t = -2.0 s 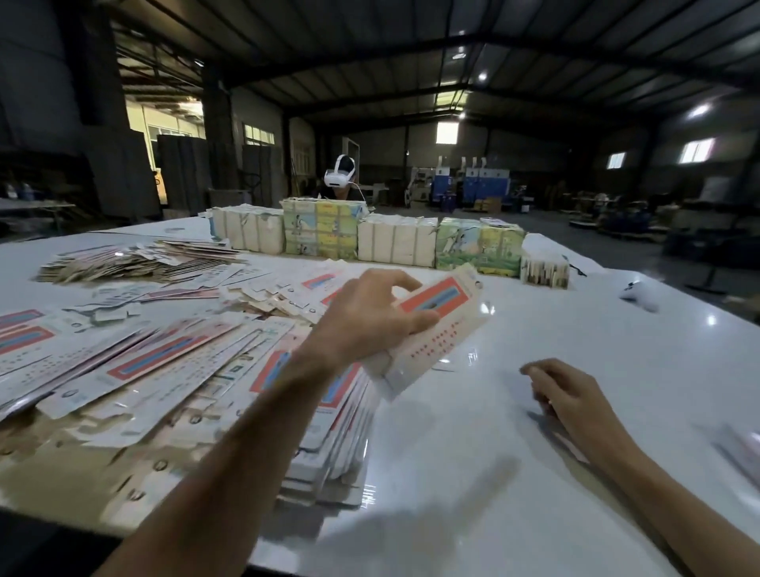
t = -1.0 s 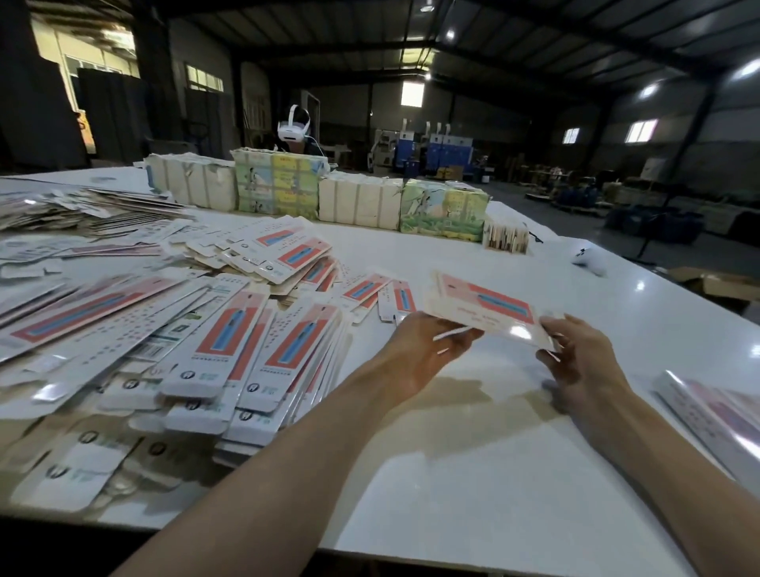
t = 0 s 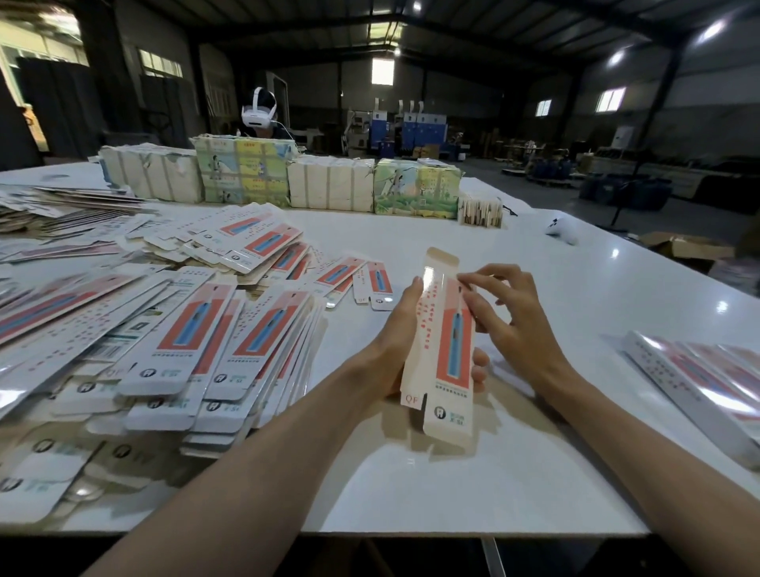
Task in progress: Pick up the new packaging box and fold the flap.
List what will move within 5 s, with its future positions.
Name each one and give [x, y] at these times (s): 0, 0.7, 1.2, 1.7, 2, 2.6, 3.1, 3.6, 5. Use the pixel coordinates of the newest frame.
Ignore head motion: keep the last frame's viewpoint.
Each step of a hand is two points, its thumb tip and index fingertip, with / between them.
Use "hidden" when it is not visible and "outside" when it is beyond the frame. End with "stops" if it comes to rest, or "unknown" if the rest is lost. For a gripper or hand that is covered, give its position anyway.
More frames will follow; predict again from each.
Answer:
white and red packaging box: [445, 347] [430, 331] [449, 344] [435, 353] [444, 365] [445, 368] [443, 375] [438, 372] [477, 341]
left hand: [425, 280]/[463, 324] [431, 270]/[451, 331] [429, 274]/[436, 256] [478, 332]/[444, 280] [490, 351]/[463, 295] [491, 354]/[462, 288] [492, 359]/[477, 286] [486, 347]/[459, 283] [447, 275]/[475, 295]
right hand: [468, 296]/[461, 281] [463, 294]/[476, 248] [469, 284]/[472, 264] [470, 288]/[461, 282] [484, 293]/[467, 288] [486, 290]/[471, 292] [483, 295]/[470, 294] [475, 296]/[462, 293] [443, 330]/[452, 301]

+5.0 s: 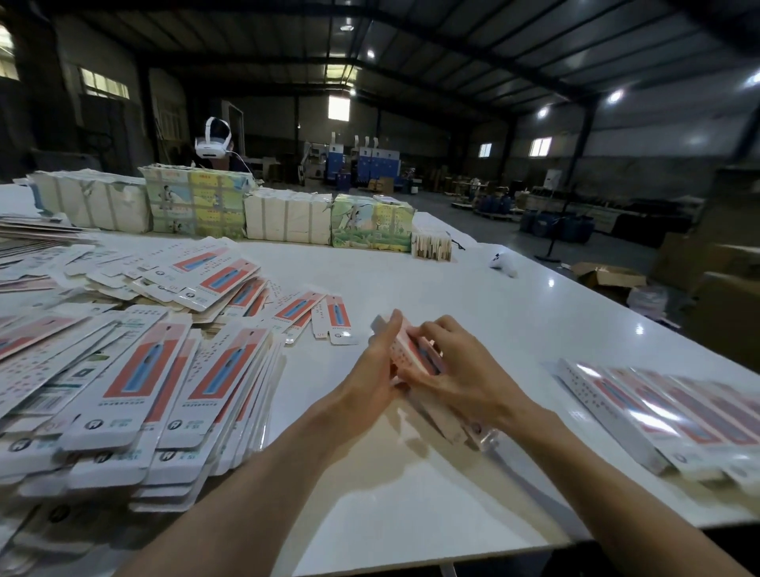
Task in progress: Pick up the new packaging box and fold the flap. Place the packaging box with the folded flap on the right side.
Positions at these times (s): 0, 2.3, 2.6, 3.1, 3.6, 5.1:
white and red packaging box: [430, 375] hidden hidden hidden [614, 408] [614, 408]
white and red packaging box: [24, 339] outside outside [362, 311] [416, 395] [422, 384]
left hand: [402, 313]/[428, 329] [41, 349]/[9, 348] [65, 347]/[8, 304] [378, 281]/[371, 295] [421, 353]/[418, 346] [407, 313]/[407, 296]
right hand: [400, 364]/[407, 335] [424, 362]/[423, 371] [418, 371]/[411, 374] [434, 348]/[421, 352] [422, 327]/[412, 317] [429, 317]/[433, 305]

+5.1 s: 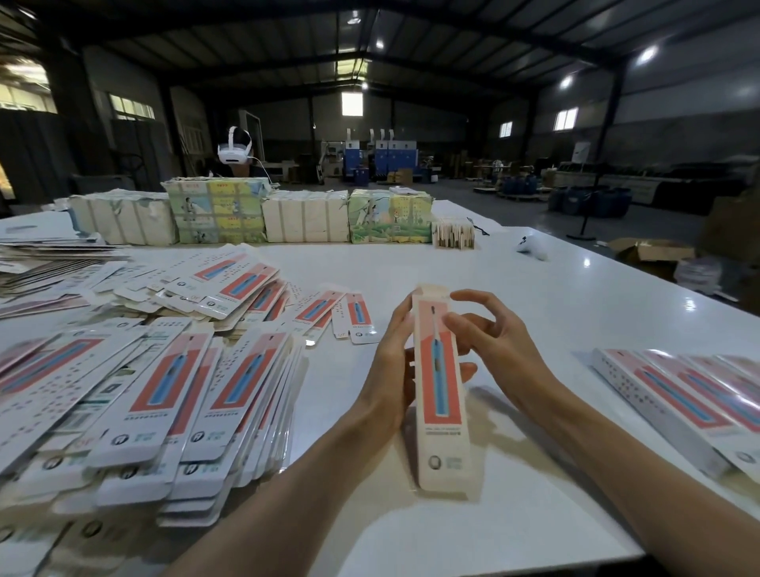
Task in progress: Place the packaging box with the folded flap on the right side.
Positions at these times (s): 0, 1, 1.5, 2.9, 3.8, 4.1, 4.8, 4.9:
white and red packaging box: [441, 387] [434, 410] [438, 413] [439, 389] [678, 415] [655, 399] stops
left hand: [424, 308]/[425, 290] [477, 375]/[436, 317] [479, 381]/[439, 313] [426, 317]/[438, 328] [468, 393]/[473, 392] [459, 391]/[453, 372] [289, 296]/[286, 299] [188, 303]/[187, 307]
right hand: [448, 311]/[453, 298] [469, 316]/[445, 316] [463, 315]/[452, 320] [415, 348]/[414, 336] [618, 382]/[627, 355] [488, 332]/[498, 324] [454, 353]/[452, 362] [453, 354]/[451, 363]

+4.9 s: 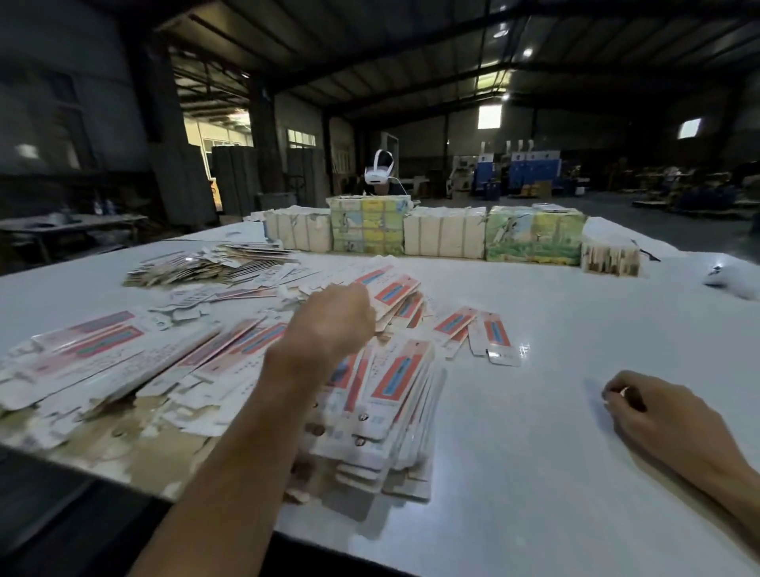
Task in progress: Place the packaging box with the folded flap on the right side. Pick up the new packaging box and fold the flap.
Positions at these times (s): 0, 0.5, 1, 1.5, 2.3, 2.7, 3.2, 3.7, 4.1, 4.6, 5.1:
white and red packaging box: [241, 356] [255, 374] [449, 304] [586, 434] [541, 385] [576, 438] [566, 425] [594, 421] [582, 422] [570, 435] [572, 444]
left hand: [364, 305]/[360, 307] [301, 356]/[287, 331] [465, 272]/[453, 253] [610, 390]/[576, 371] [542, 342]/[565, 342] [568, 343]/[613, 401] [587, 346]/[602, 413] [557, 340]/[584, 356] [629, 376]/[575, 314] [628, 421]/[581, 342] [637, 432]/[598, 352]
right hand: [614, 396]/[611, 405] [615, 400]/[612, 412] [613, 396]/[607, 406] [621, 369]/[614, 383] [644, 341]/[619, 356] [600, 367]/[584, 350] [615, 361]/[598, 351] [605, 354]/[616, 332] [606, 358]/[605, 330] [625, 347]/[602, 347] [640, 345]/[607, 356]

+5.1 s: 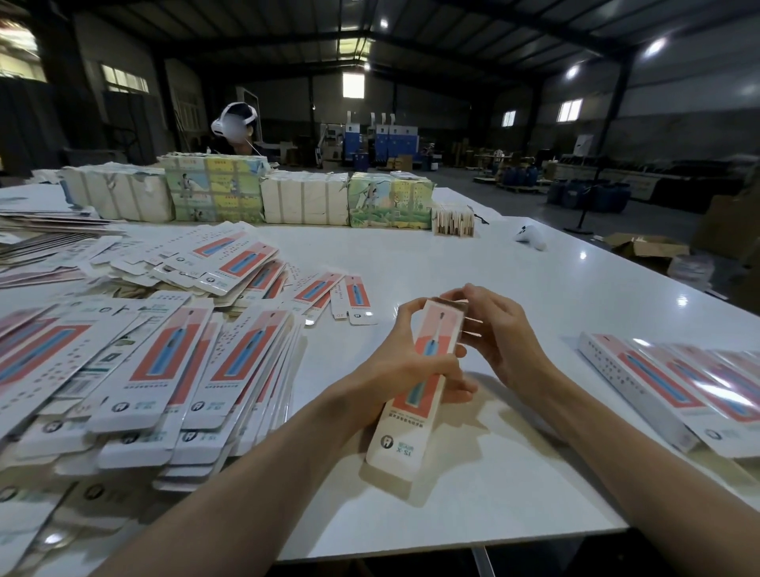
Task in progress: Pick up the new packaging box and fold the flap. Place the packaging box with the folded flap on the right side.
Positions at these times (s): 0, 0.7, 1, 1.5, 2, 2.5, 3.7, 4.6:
white and red packaging box: [417, 387] [429, 390] [423, 389] [413, 383] [413, 386] [425, 364] [639, 380] [639, 380]
left hand: [464, 365]/[435, 301] [468, 373]/[437, 291] [462, 371]/[437, 298] [454, 365]/[425, 291] [454, 362]/[427, 298] [415, 301]/[422, 313] [458, 378]/[477, 384] [103, 298]/[104, 305]
right hand: [466, 291]/[443, 303] [461, 305]/[445, 306] [456, 309]/[439, 304] [445, 312]/[437, 300] [446, 313]/[438, 305] [433, 323]/[419, 316] [534, 332]/[543, 310] [457, 339]/[452, 340]

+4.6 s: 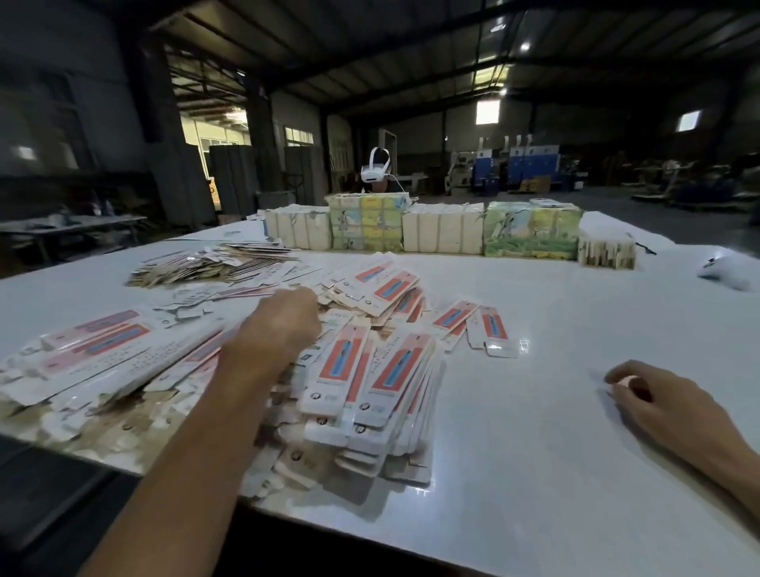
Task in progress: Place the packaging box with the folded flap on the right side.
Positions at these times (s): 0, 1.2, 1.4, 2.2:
white and red packaging box: hidden [531, 363] [571, 415] [542, 334]
white and red packaging box: hidden [389, 365] [438, 377] [438, 377]
left hand: [308, 312]/[307, 316] [559, 336]/[537, 325] [605, 382]/[585, 377] [535, 313]/[548, 296]
right hand: [615, 387]/[608, 387] [632, 339]/[611, 367] [629, 338]/[610, 370] [622, 346]/[586, 364]

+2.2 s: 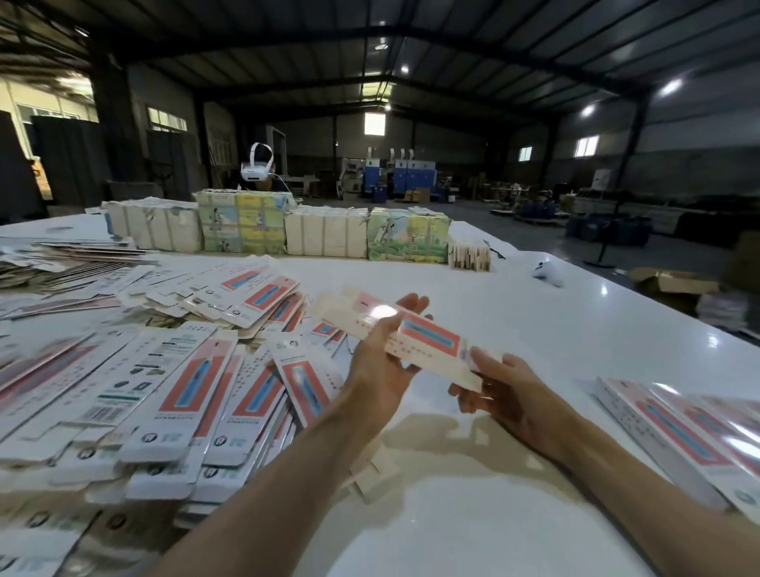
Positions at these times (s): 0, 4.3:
white and red packaging box: [410, 337] [436, 424]
right hand: [474, 343]/[448, 361] [468, 350]/[461, 342]

